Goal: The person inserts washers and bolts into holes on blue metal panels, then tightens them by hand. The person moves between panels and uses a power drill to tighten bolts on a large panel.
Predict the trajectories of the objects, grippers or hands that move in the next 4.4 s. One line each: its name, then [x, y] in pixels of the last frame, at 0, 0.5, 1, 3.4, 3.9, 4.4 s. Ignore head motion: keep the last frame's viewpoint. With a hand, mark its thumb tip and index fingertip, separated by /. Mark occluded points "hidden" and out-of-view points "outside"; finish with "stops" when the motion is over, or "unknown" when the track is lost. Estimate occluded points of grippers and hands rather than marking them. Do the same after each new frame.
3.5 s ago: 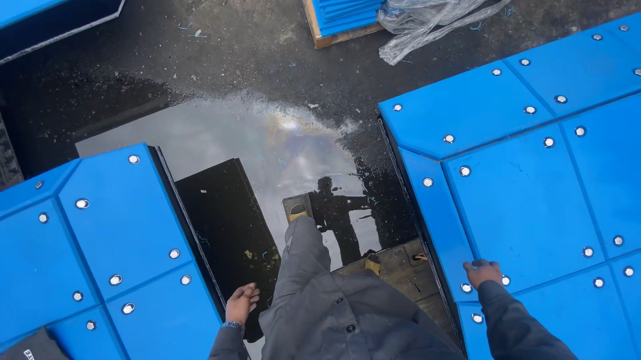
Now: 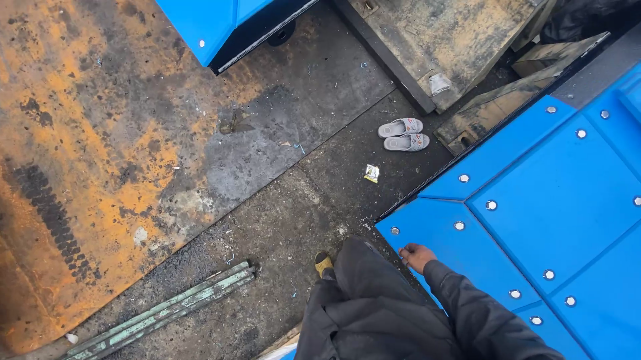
green and silver corded impact wrench: hidden outside outside outside outside [204, 94]
right hand: [398, 248]/[401, 254] [394, 183]/[395, 194] [381, 56]/[382, 66] outside outside [282, 82]/[272, 104]

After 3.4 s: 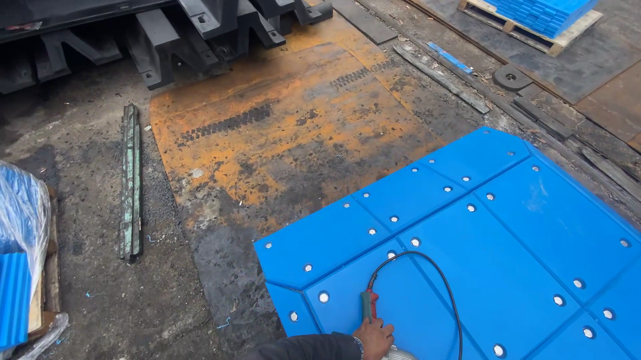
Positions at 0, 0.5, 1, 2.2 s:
green and silver corded impact wrench: [386, 345] [365, 295] [251, 234] outside
left hand: [385, 353]/[389, 341] [301, 338]/[306, 320] [125, 311]/[128, 295] outside
right hand: [547, 347]/[565, 326] [313, 262]/[319, 239] [159, 320]/[150, 306] outside

